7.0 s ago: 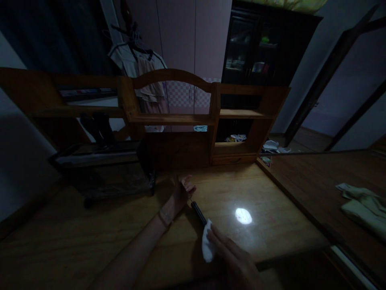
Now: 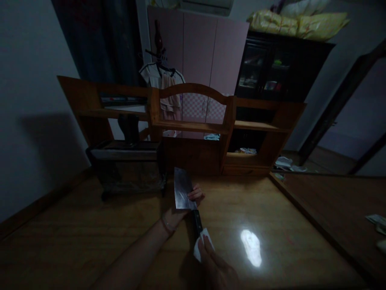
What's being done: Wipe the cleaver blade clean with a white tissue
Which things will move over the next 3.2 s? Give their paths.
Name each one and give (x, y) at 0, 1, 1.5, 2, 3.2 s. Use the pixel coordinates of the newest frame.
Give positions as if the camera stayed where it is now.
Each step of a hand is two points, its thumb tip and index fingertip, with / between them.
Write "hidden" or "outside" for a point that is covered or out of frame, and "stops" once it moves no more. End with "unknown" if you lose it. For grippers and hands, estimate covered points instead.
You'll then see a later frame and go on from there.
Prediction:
white tissue: (202, 245) (201, 237) (202, 220) (196, 222) (202, 218)
right hand: (219, 272)/(198, 240) (211, 258)/(194, 234) (210, 246)/(199, 219) (202, 253)/(192, 218) (212, 240)/(201, 216)

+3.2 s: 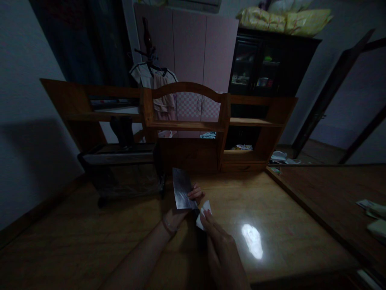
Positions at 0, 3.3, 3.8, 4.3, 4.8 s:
white tissue: (203, 217) hidden hidden (242, 226) (210, 234)

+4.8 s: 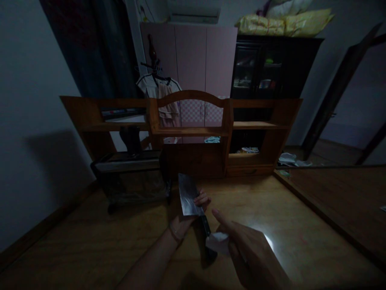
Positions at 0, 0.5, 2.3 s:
white tissue: (218, 242) (230, 202) (204, 234)
right hand: (232, 241)/(217, 213) (239, 215)/(227, 201) (212, 261)/(207, 232)

